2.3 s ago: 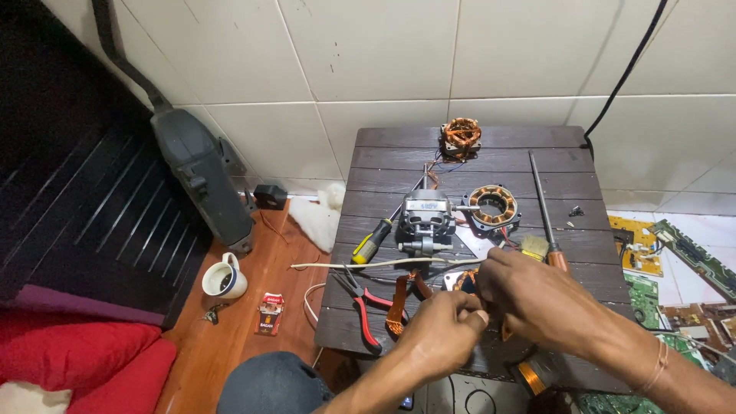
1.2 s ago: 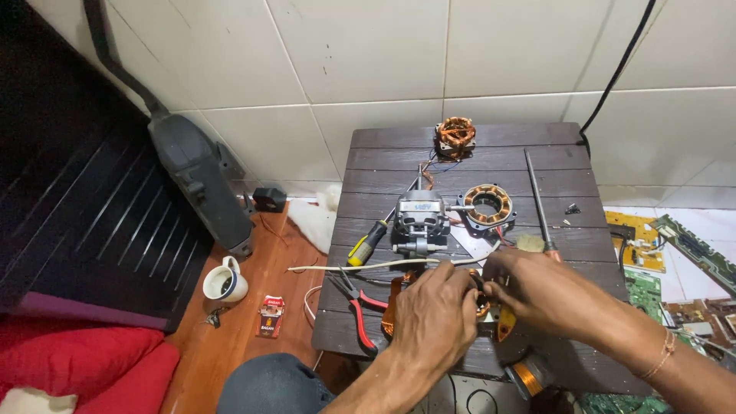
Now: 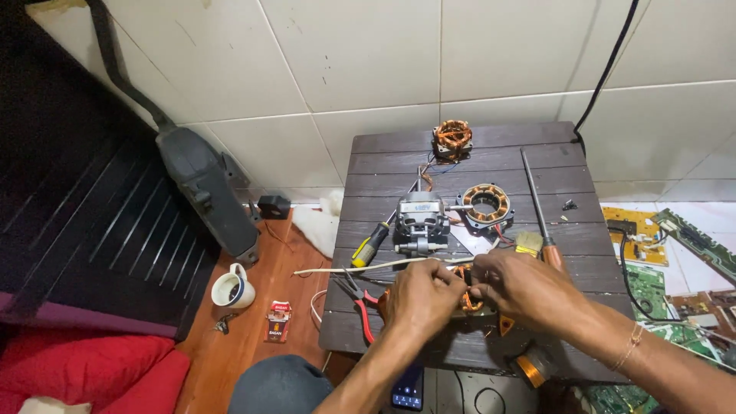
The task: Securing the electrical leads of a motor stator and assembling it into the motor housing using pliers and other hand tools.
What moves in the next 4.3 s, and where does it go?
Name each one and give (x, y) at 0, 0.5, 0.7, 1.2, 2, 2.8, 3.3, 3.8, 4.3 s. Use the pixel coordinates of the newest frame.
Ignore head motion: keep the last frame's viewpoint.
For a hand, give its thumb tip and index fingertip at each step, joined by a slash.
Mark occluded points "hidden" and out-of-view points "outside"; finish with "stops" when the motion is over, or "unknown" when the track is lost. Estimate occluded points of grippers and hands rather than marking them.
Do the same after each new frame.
square stator with crossed copper windings: (465, 290) (464, 289) (464, 288) (465, 290) (460, 293) (464, 261) (449, 244) (479, 241) (489, 225)
left hand: (455, 289)/(453, 290) (461, 295)/(459, 288) (463, 294)/(454, 295) (462, 291)/(457, 292) (434, 289)/(436, 275) (449, 287)/(441, 264) (437, 249)/(440, 233) (449, 244)/(446, 237) (452, 263)/(452, 248)
right hand: (473, 294)/(483, 295) (469, 296)/(481, 295) (470, 296)/(483, 295) (474, 296)/(478, 289) (471, 300)/(453, 271) (480, 271)/(467, 253) (483, 296)/(467, 291) (480, 247)/(472, 207) (493, 232)/(497, 182)

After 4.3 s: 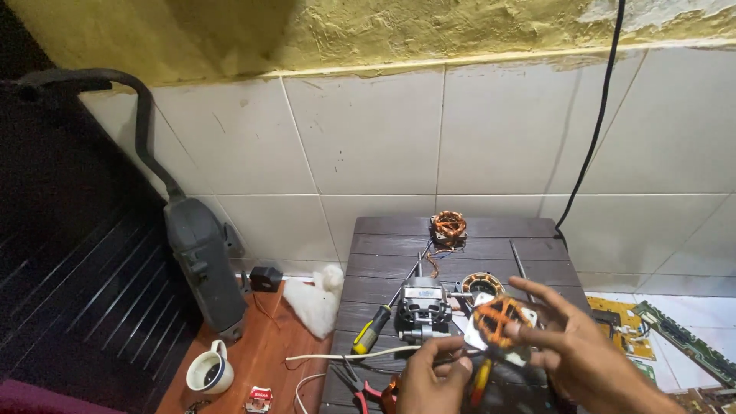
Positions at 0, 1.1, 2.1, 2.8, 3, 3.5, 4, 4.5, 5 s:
square stator with crossed copper windings: (500, 325) (467, 351) (394, 225) (411, 241) stops
round black stator with white cable: (482, 286) (482, 286) (482, 286) (482, 286) (482, 286) (482, 286) (482, 286) (488, 299) (519, 285)
grey metal fan motor with shaft: (423, 306) (423, 306) (423, 306) (423, 306) (423, 306) (423, 306) (428, 307) (425, 321) (425, 305)
left hand: (464, 362)/(462, 344) (487, 350)/(467, 337) (404, 238)/(393, 224) (388, 254)/(404, 238) (397, 271)/(400, 269) (428, 345)/(420, 359) (442, 325)/(436, 326) (408, 309)/(407, 314) (441, 321)/(433, 323)
right hand: (507, 335)/(504, 282) (487, 326)/(462, 309) (533, 379)/(528, 357) outside/(552, 399) outside/(571, 387) (585, 363)/(584, 345) (501, 333)/(507, 305) (491, 323)/(492, 300) (522, 280)/(511, 277)

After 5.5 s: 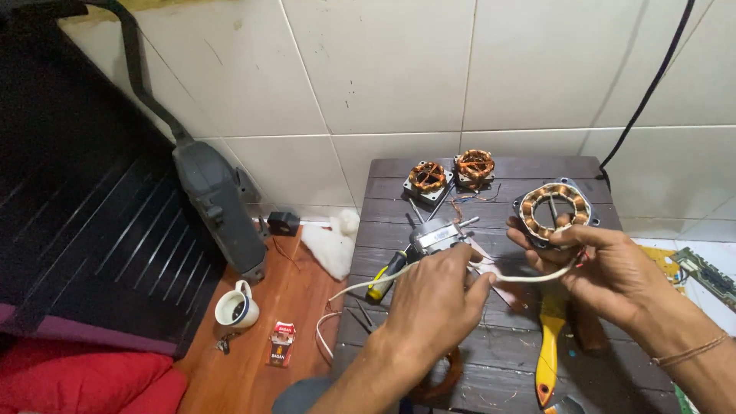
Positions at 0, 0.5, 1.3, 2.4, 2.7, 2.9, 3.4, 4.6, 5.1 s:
round black stator with white cable: (554, 214) (548, 213) (539, 218) (575, 227) (577, 224) (582, 225) (551, 242) (506, 258) (408, 212)
grey metal fan motor with shaft: (438, 245) (457, 241) stops
left hand: (491, 278)/(472, 268) (507, 276)/(485, 274) (532, 289)/(506, 286) (519, 289)/(519, 281) (524, 279)/(525, 264) (529, 281)/(527, 270) (550, 280)/(518, 247) (504, 249)/(501, 239) (403, 212)/(412, 215)
right hand: (551, 242)/(567, 238) (563, 235)/(552, 227) (576, 211)/(528, 207) (619, 196)/(537, 196) (617, 190)/(563, 196) (612, 190)/(572, 198) (587, 210)/(551, 211) (544, 238)/(500, 228) (504, 255)/(488, 253)

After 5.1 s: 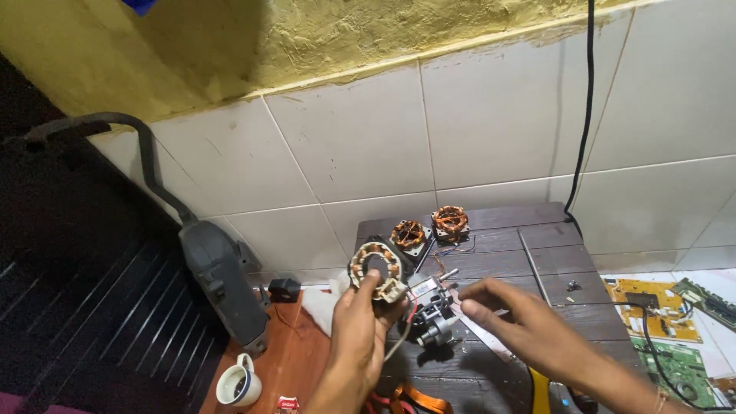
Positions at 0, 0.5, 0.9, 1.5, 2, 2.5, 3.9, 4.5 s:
round black stator with white cable: (378, 270) (374, 271) (457, 297) (514, 288) (509, 289) (507, 295) (510, 295) (516, 298)
grey metal fan motor with shaft: (429, 305) (429, 305) (429, 305) (414, 301) (409, 296) (396, 267) (372, 313) (367, 325)
left hand: (372, 271)/(383, 272) (370, 272)/(370, 275) (450, 299)/(441, 303) (442, 293)/(373, 277) (441, 295)/(399, 281) (377, 267)/(425, 246) (392, 273)/(445, 276) (402, 287)/(425, 262)
right hand: (466, 303)/(456, 302) (477, 305)/(478, 302) (472, 292)/(467, 295) (516, 261)/(531, 280) (510, 279)/(527, 282) (502, 302)/(535, 286) (509, 299)/(520, 288) (508, 305)/(518, 291)

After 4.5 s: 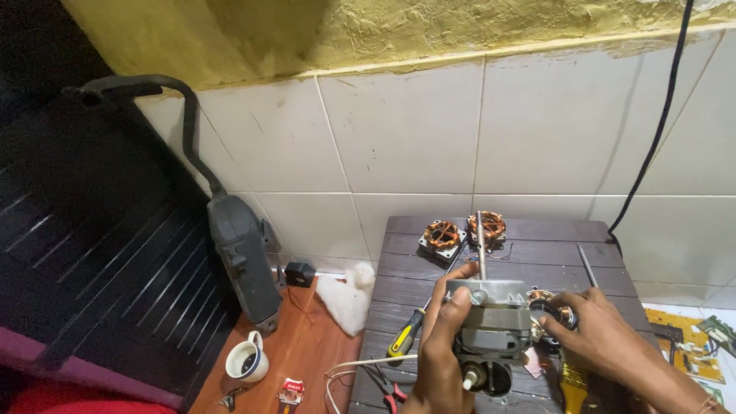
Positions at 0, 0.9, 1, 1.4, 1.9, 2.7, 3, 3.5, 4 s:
grey metal fan motor with shaft: (489, 321) (485, 317) (489, 319) (480, 312) (495, 322) (535, 339) (469, 308) (456, 275) (437, 271)
left hand: (460, 287)/(480, 266) (440, 282)/(503, 299) (443, 284)/(506, 300) (437, 282)/(498, 298) (454, 285)/(519, 308) (505, 316)/(507, 284) (463, 284)/(448, 276) (461, 284)/(435, 255) (445, 265)/(416, 250)
right hand: (540, 320)/(550, 306) (538, 324)/(548, 307) (537, 325)/(546, 303) (537, 326)/(546, 303) (536, 326)/(543, 304) (545, 329)/(546, 307) (552, 308)/(558, 299) (558, 309)/(561, 296) (532, 347)/(536, 286)

